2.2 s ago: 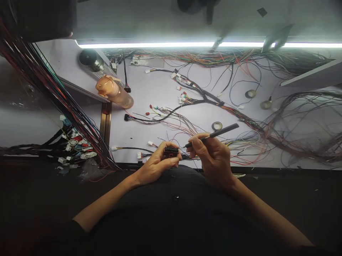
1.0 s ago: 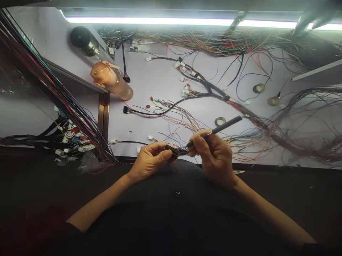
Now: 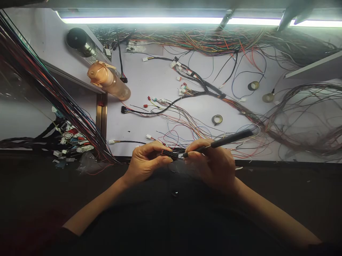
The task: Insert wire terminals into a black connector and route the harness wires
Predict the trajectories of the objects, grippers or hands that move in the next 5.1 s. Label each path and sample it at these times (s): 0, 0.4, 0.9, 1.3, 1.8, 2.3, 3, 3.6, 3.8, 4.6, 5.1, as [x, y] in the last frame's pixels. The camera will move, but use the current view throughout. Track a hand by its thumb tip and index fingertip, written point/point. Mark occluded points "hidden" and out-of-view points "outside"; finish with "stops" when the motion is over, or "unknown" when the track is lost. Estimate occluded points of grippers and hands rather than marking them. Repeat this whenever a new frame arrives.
black pen-shaped terminal tool: [217, 143] [219, 143] [219, 147] [219, 146] [215, 148] [219, 160] [219, 146] [217, 145] [221, 144] [218, 143] [217, 142]
right hand: [189, 151]/[187, 154] [191, 150]/[189, 154] [190, 152]/[188, 155] [192, 149]/[188, 153] [189, 151]/[186, 153] [192, 159]/[191, 161] [192, 151]/[190, 152] [188, 155]/[190, 153] [190, 154]/[192, 152] [187, 155]/[190, 152] [187, 153]/[189, 150]

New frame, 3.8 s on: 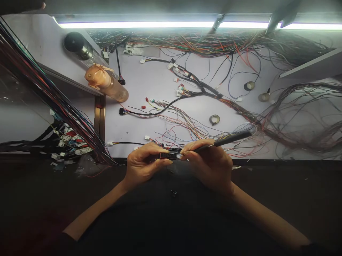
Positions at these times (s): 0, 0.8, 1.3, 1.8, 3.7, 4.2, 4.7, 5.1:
black pen-shaped terminal tool: [215, 143] [214, 143] [213, 141] [213, 144] [203, 143] [231, 149] [247, 144] [259, 152]
black connector with wires: [169, 156] [170, 156] [171, 156] [170, 156] [168, 153] [187, 155] [182, 153] [180, 151]
right hand: [186, 154]/[188, 151] [183, 154]/[186, 152] [184, 153]/[186, 150] [181, 155]/[185, 154] [182, 152]/[178, 151] [203, 149]/[198, 147] [220, 145]/[211, 147] [210, 154]/[211, 152]

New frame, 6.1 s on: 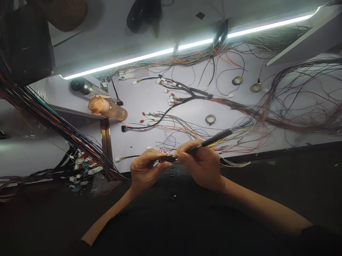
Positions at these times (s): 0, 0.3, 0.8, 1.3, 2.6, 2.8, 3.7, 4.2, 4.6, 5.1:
black pen-shaped terminal tool: [205, 144] [207, 146] [204, 148] [214, 142] [183, 116] stops
black connector with wires: [167, 159] [168, 160] [167, 160] [165, 158] [145, 148] [145, 150] [143, 151] [146, 152] [147, 151] [151, 155]
left hand: [169, 164]/[167, 157] [170, 165]/[168, 157] [169, 165]/[168, 158] [167, 163]/[164, 156] [142, 149]/[144, 146] [143, 151]/[145, 151] [140, 151]/[143, 150] [141, 150]/[144, 151] [143, 150]/[146, 151] [149, 158]/[151, 155]
right hand: [178, 156]/[180, 155] [179, 156]/[181, 155] [177, 157]/[178, 157] [187, 150]/[188, 150] [151, 152]/[153, 156] [154, 154]/[155, 154] [152, 154]/[152, 151] [152, 156]/[153, 154] [154, 156]/[154, 156] [156, 157]/[157, 160]

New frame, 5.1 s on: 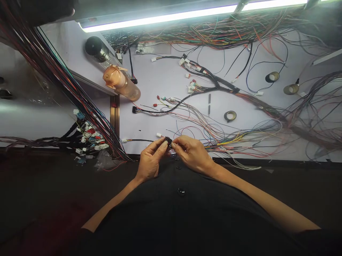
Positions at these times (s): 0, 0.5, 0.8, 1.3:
black connector with wires: [168, 142] [171, 146] [171, 149] [171, 163]
left hand: [168, 144]/[167, 141] [171, 147]/[171, 150] [177, 158]/[175, 139] [182, 172]/[181, 159]
right hand: [172, 144]/[172, 147] [176, 151]/[173, 155] [179, 154]/[175, 155] [181, 163]/[176, 165]

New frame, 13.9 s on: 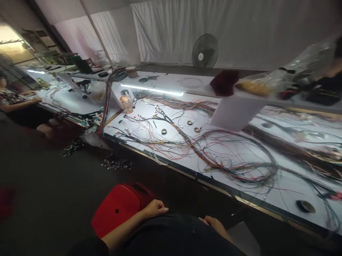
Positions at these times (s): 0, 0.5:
left hand: [171, 211]/[163, 213] [155, 185]/[153, 192]
right hand: [201, 221]/[209, 229] [185, 182]/[184, 184]

